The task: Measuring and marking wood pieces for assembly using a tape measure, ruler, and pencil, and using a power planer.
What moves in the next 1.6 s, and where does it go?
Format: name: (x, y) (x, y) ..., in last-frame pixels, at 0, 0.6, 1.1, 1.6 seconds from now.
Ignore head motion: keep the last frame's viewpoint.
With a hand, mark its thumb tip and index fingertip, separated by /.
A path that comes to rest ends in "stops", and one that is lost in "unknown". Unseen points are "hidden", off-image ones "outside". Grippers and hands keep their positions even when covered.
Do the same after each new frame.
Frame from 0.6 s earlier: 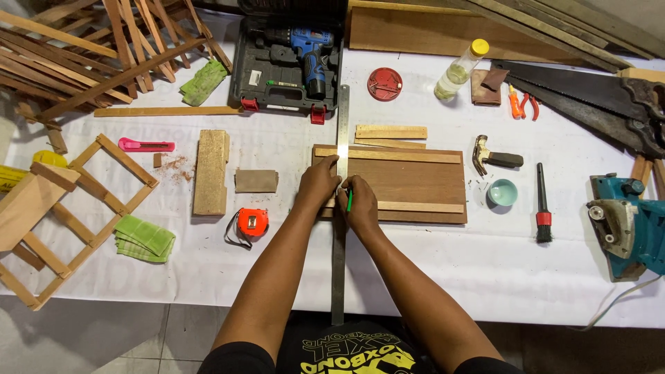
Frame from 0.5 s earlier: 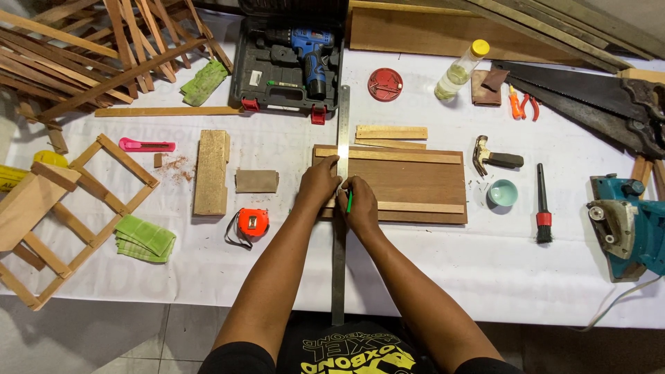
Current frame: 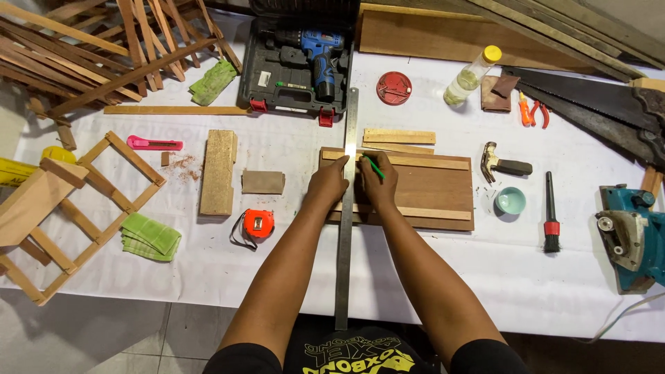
green pencil: (376, 169) (374, 164) (379, 171) (376, 205)
left hand: (345, 183)/(347, 156) (344, 183)/(346, 157) (345, 183)/(347, 158) (349, 193)/(339, 173)
right hand: (363, 156)/(365, 155) (359, 156)/(359, 154) (362, 168)/(362, 165) (368, 195)/(366, 184)

